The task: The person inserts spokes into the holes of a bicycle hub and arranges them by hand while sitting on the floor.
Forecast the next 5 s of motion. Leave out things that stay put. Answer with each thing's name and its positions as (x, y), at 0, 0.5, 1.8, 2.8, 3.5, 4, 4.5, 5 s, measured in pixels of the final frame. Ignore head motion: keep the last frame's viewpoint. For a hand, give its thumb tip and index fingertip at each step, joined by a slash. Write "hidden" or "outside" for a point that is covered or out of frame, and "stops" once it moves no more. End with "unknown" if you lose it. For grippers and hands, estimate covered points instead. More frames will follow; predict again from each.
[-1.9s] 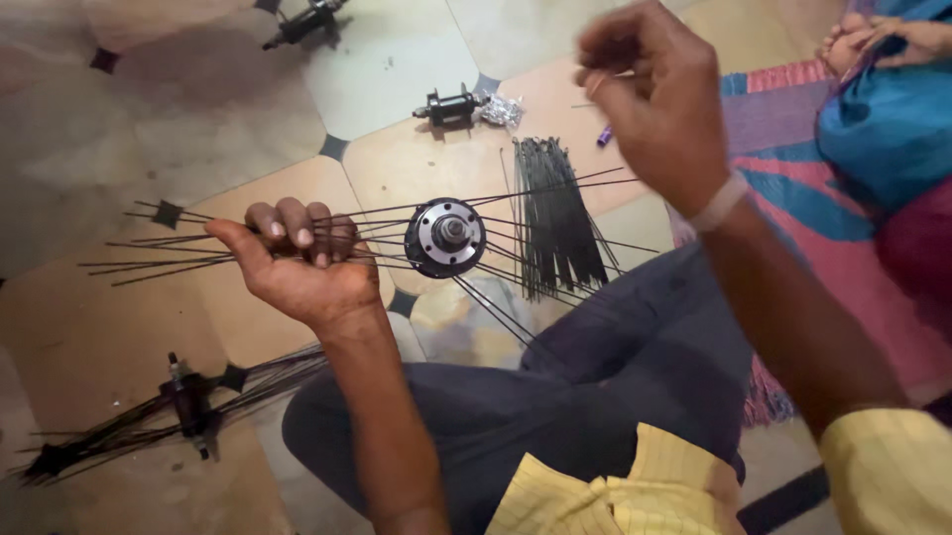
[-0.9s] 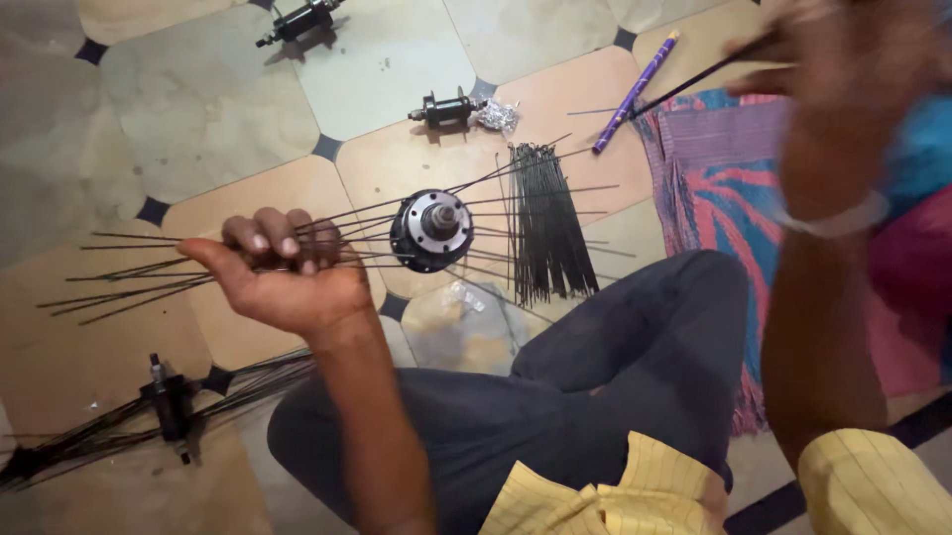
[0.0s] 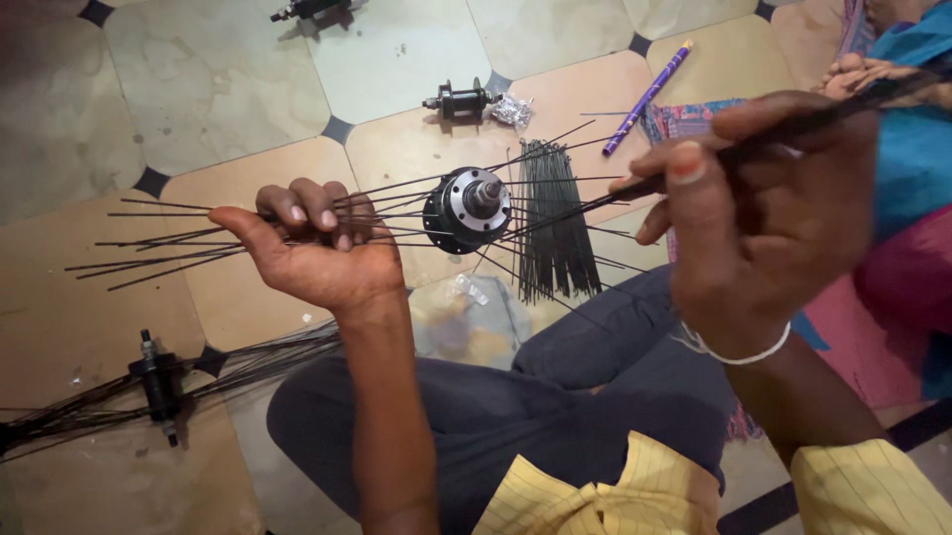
black and silver bicycle hub with spokes: (467, 210) (466, 213) (474, 208) (472, 210) (468, 211) (458, 223) (468, 222) (481, 225)
small bunch of black spokes: (744, 152) (751, 154) (727, 164) (680, 108) hidden hidden hidden hidden
thin black spoke: hidden hidden hidden hidden hidden hidden (782, 47) (706, 104)
left hand: (208, 219)/(293, 224) (206, 222)/(290, 226) (212, 213)/(298, 221) (214, 212)/(300, 220) (207, 211)/(294, 222) (194, 210)/(283, 224) (204, 206)/(293, 218) (221, 195)/(308, 215)
right hand: (693, 145)/(735, 123) (730, 149)/(779, 120) (675, 147)/(690, 146) (564, 144)/(583, 134) (637, 110)/(640, 110) (584, 206)/(588, 194) (779, 59)/(765, 55) (621, 121)/(632, 118)

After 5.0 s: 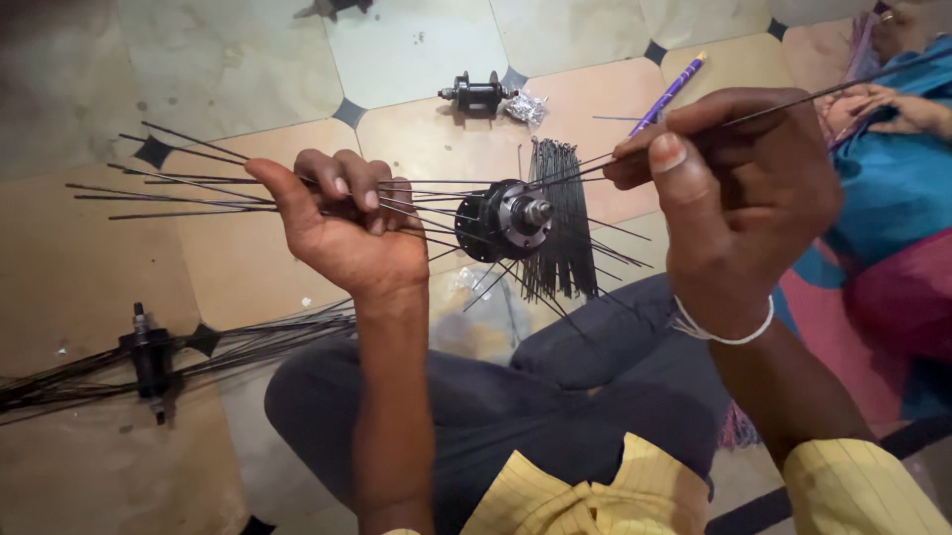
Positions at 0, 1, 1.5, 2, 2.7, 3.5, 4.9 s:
black and silver bicycle hub with spokes: (503, 221) (468, 210) (469, 210) (470, 196) (473, 191) (462, 193) (438, 194)
few thin black spokes: hidden hidden (605, 216) (623, 227) (706, 280) (686, 237) (804, 65)
left hand: (245, 170)/(331, 197) (186, 175)/(285, 200) (190, 185)/(285, 208) (182, 184)/(282, 202) (192, 182)/(287, 195) (181, 185)/(280, 199) (148, 208)/(252, 219)
right hand: (671, 125)/(681, 123) (573, 211)/(591, 205) (611, 180)/(612, 182) (922, 280)/(859, 212) (594, 249)/(625, 233) (586, 227)/(605, 211) (879, 38)/(849, 35)

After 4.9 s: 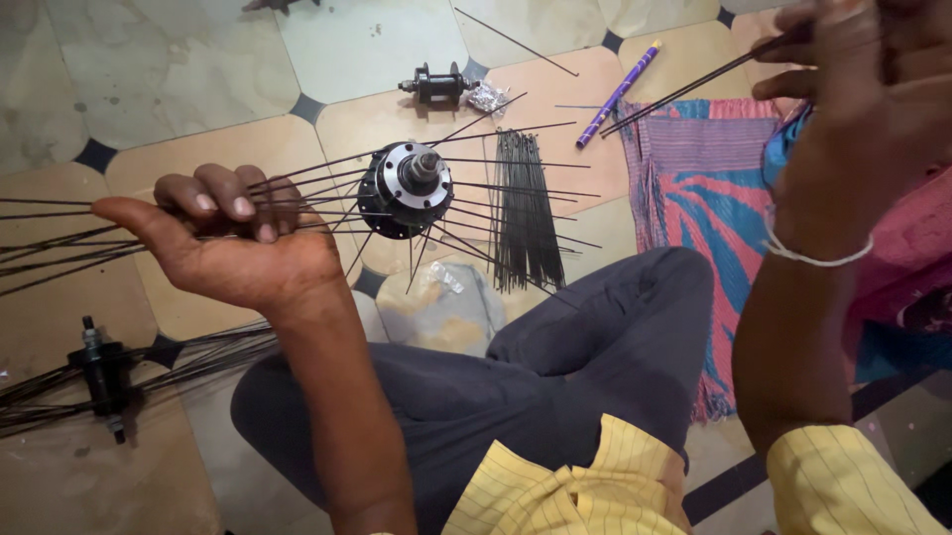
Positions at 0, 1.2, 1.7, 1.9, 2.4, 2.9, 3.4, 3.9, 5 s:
black and silver bicycle hub with spokes: (406, 189) (408, 185) (407, 188) (408, 191) (411, 196) (426, 189) (425, 187) (411, 181) (423, 183)
thin black spoke: hidden (564, 200) (564, 200) (564, 200) (556, 187) (770, 80) (644, 228) (602, 199) (638, 218)
left hand: (82, 215)/(205, 222) (88, 199)/(218, 211) (91, 201)/(216, 212) (89, 205)/(214, 214) (96, 203)/(219, 216) (112, 200)/(228, 211) (103, 205)/(220, 210) (91, 208)/(213, 209) (99, 201)/(223, 211)
right hand: (826, 25)/(798, 23) (593, 163)/(598, 151) (608, 160)/(615, 164) (589, 199)/(594, 200) (556, 194)/(564, 178) (740, 136)/(739, 124) (515, 227)/(543, 210) (494, 210)/(528, 195) (537, 208)/(554, 195)

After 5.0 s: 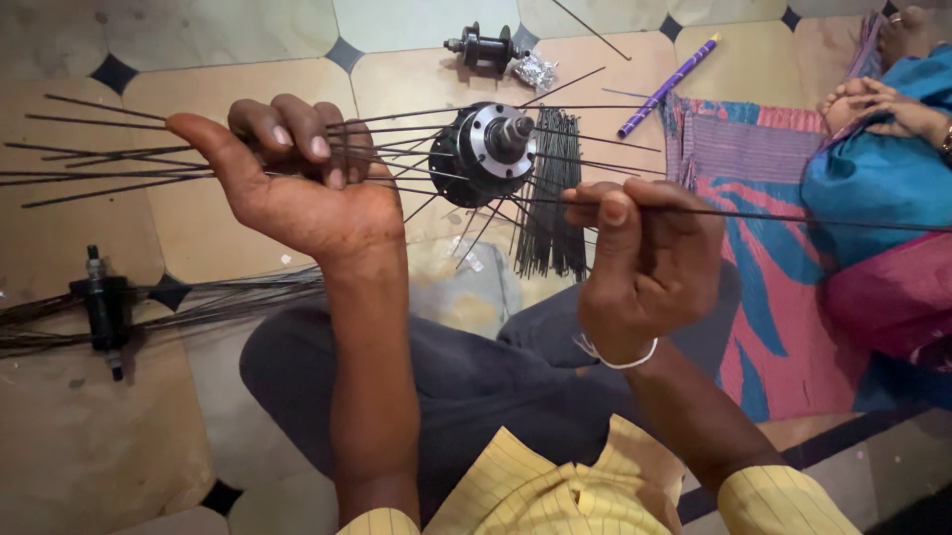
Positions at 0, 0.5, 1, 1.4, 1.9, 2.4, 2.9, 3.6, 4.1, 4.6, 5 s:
black and silver bicycle hub with spokes: (482, 155) (426, 146) (411, 146) (417, 149) (436, 150) (452, 156) (448, 156) (427, 161) (442, 181) stops
thin black spoke: hidden hidden hidden hidden (770, 191) (745, 167) (728, 138) hidden hidden hidden hidden
pair of black spokes: hidden hidden hidden hidden hidden hidden hidden hidden hidden (615, 199) (687, 126)
left hand: (155, 125)/(277, 154) (77, 142)/(213, 165) (44, 145)/(188, 168) (56, 139)/(197, 166) (100, 129)/(226, 161) (119, 127)/(240, 161) (119, 120)/(240, 158) (95, 119)/(213, 150) (151, 107)/(243, 152) (147, 97)/(238, 142) (143, 89)/(243, 136)
right hand: (607, 193)/(628, 183) (649, 143)/(647, 135) (565, 216)/(564, 202) (535, 239)/(538, 223) (860, 205)/(883, 152) (647, 166)/(673, 151) (614, 154)/(631, 137) (605, 149)/(615, 149) (575, 203)/(583, 192) (614, 184)/(615, 185) (678, 144)/(683, 147)

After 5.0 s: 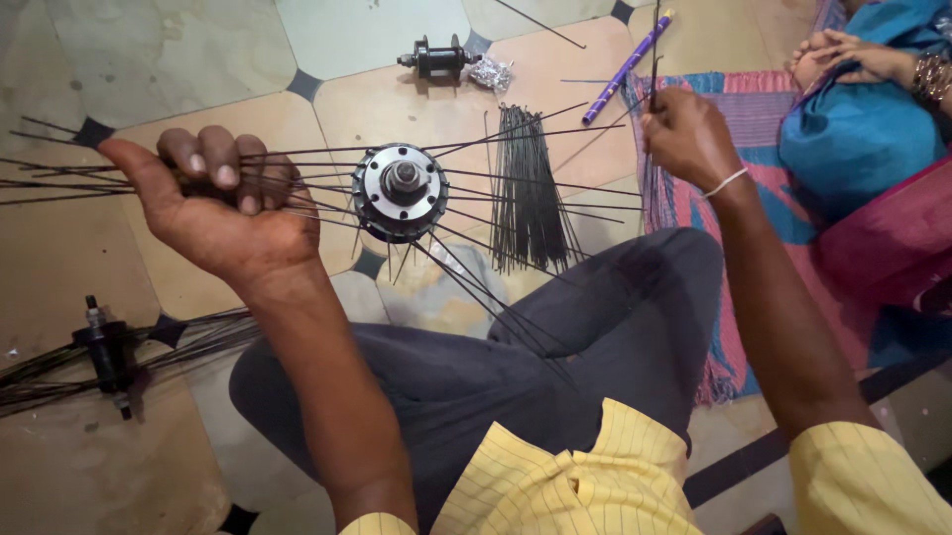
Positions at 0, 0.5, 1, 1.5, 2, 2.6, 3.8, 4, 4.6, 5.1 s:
black and silver bicycle hub with spokes: (400, 192) (410, 191) (425, 196) (426, 197) (426, 200) (421, 196) (416, 210) (393, 218) (366, 235) (366, 239)
pair of black spokes: (652, 97) (791, 35) (725, 158) (712, 156) (706, 161) (771, 172) (609, 125) (480, 165) (621, 158) (740, 235)
left hand: (92, 147)/(194, 177) (105, 139)/(201, 172) (135, 132)/(223, 165) (132, 132)/(224, 167) (133, 138)/(223, 170) (125, 138)/(216, 170) (134, 140)/(219, 175) (119, 143)/(202, 181) stops
right hand: (645, 116)/(651, 118) (775, 68)/(779, 65) (770, 136)/(739, 143) (734, 130)/(704, 155) (736, 139)/(740, 130) (800, 98)/(793, 77) (566, 171)/(571, 167) (541, 216)/(547, 201) (604, 170)/(626, 143) (627, 209)/(657, 193)

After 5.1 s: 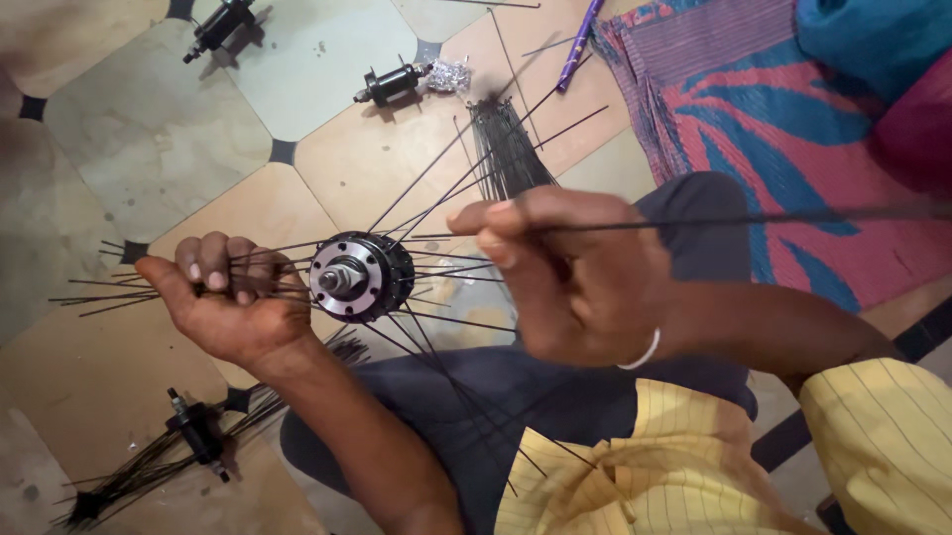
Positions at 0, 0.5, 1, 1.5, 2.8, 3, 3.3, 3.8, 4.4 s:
black and silver bicycle hub with spokes: (360, 276) (367, 276) (368, 269) (367, 273) (371, 237) (371, 235) (373, 238) (357, 237) (359, 238)
pair of black spokes: (625, 226) (423, 199) (397, 192) (422, 193) (469, 300) (458, 286) (407, 291) hidden hidden
left hand: (133, 265)/(195, 281) (131, 267)/(195, 280) (133, 266)/(200, 281) (135, 263)/(198, 276) (117, 275)/(198, 273) (119, 274)/(198, 270) (120, 270)/(202, 271) (95, 288)/(182, 282) (93, 289)/(190, 289)
right hand: (493, 229)/(514, 207) (404, 221)/(412, 196) (395, 217)/(400, 190) (398, 214)/(406, 188) (355, 299)/(424, 333) (349, 294)/(377, 295) (316, 306)/(303, 274) (548, 69)/(550, 61) (526, 65)/(533, 45)

